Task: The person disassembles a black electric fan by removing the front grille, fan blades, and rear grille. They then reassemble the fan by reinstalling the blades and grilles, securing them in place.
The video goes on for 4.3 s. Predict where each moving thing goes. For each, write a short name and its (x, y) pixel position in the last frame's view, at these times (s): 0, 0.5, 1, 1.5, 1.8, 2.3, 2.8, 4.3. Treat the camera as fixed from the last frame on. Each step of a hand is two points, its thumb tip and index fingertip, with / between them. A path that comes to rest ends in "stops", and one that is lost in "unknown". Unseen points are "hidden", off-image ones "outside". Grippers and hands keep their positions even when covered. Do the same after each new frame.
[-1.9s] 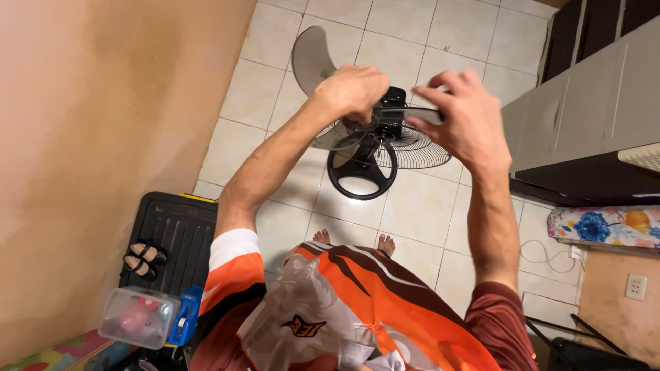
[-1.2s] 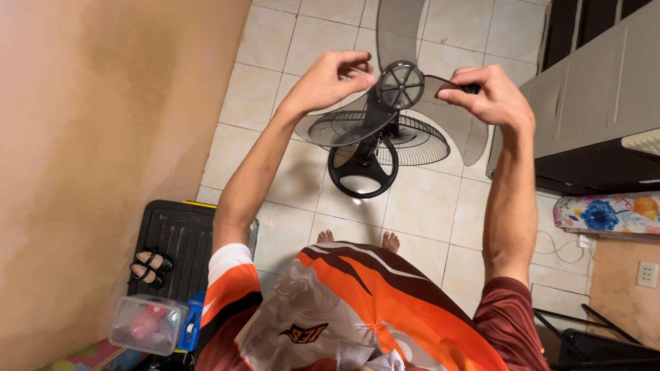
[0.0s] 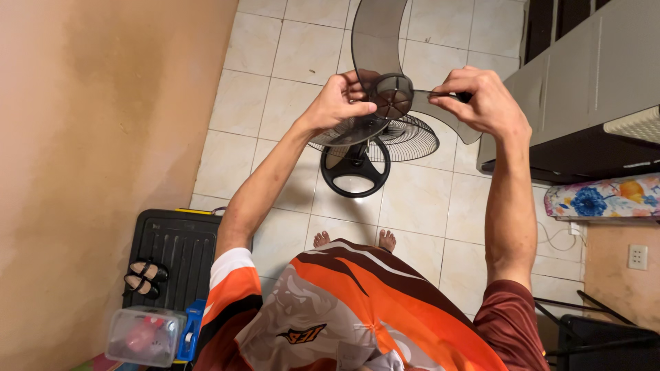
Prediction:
translucent gray fan blade: (392, 96) (395, 103) (365, 169) (381, 175) (372, 165) (367, 164) stops
black blade lock cap: (463, 97) (461, 94) (388, 170) (395, 173) (385, 165) (377, 163) stops
left hand: (372, 109)/(381, 81) (374, 118)/(383, 88) (367, 189)/(369, 171) (355, 141)/(355, 137) (366, 139)/(365, 142) (367, 161)/(368, 161) stops
right hand: (432, 101)/(435, 94) (426, 118)/(428, 95) (385, 186)/(387, 173) (396, 182)/(390, 169) (385, 173)/(380, 160) (377, 172)/(372, 158) stops

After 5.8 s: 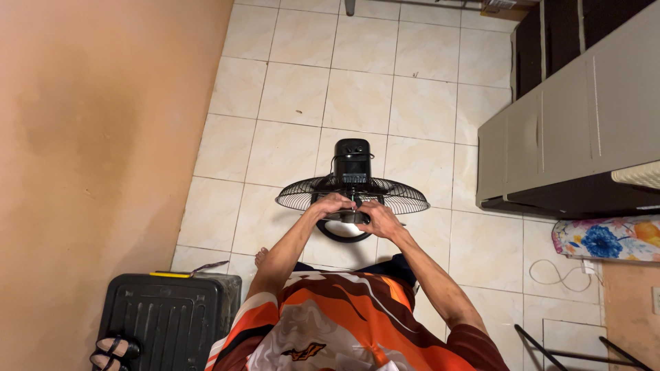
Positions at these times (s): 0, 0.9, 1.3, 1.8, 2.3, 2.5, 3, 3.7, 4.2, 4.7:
left hand: (359, 203)/(359, 209) (360, 204)/(359, 208) (359, 203)/(358, 206) (360, 198)/(359, 203) (361, 199)/(363, 200) (358, 200)/(360, 201) (356, 198)/(361, 201) (358, 216)/(360, 221) stops

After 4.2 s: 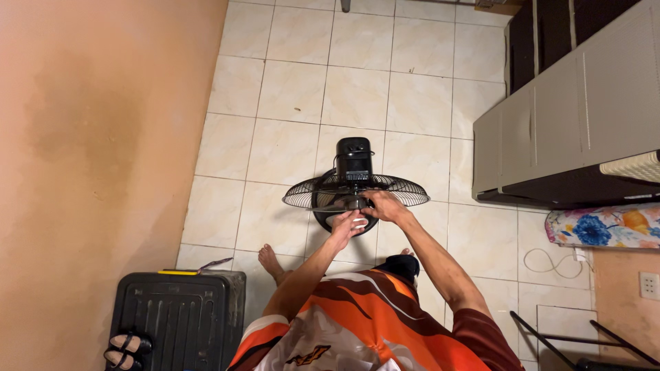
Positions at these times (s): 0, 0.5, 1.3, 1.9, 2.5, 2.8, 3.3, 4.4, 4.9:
black blade lock cap: (369, 205) (368, 206) (358, 228) (354, 218) stops
left hand: (359, 208)/(364, 209) (359, 208)/(362, 211) (357, 201)/(362, 204) (354, 208)/(353, 210) (354, 207)/(355, 211) (352, 207)/(352, 211) (355, 211)/(356, 208) (353, 218)/(354, 211) (352, 220)/(352, 211)
right hand: (365, 211)/(361, 195) (362, 211)/(363, 195) (358, 216)/(352, 212) (359, 211)/(357, 209) (351, 217)/(352, 210) stops

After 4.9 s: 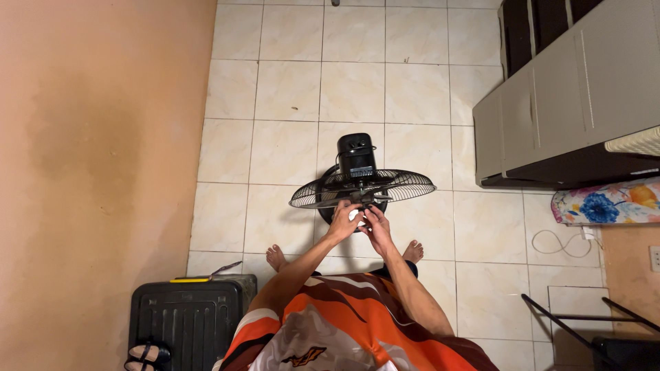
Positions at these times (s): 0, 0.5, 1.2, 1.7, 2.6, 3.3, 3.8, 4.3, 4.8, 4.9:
left hand: (362, 213)/(361, 204) (360, 211)/(363, 188) stops

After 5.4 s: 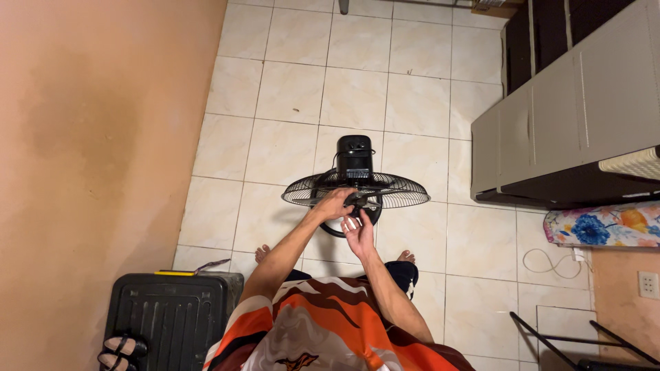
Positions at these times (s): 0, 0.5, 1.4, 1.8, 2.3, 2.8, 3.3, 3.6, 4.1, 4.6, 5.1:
left hand: (354, 208)/(357, 189) (355, 218)/(357, 187) (356, 218)/(357, 187) (355, 217)/(357, 188) (357, 218)/(357, 188) (354, 215)/(356, 189) (354, 217)/(356, 189) (355, 217)/(356, 189) (355, 217)/(356, 190) (352, 220)/(356, 189) (337, 203)/(342, 193)

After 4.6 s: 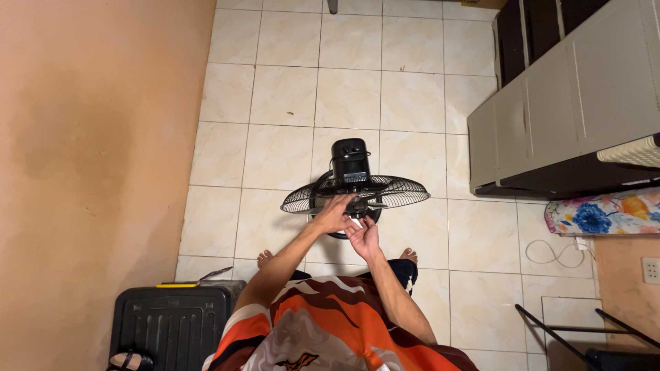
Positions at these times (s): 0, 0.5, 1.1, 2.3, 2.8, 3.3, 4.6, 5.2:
left hand: (352, 224)/(354, 193) (335, 208)/(340, 197) stops

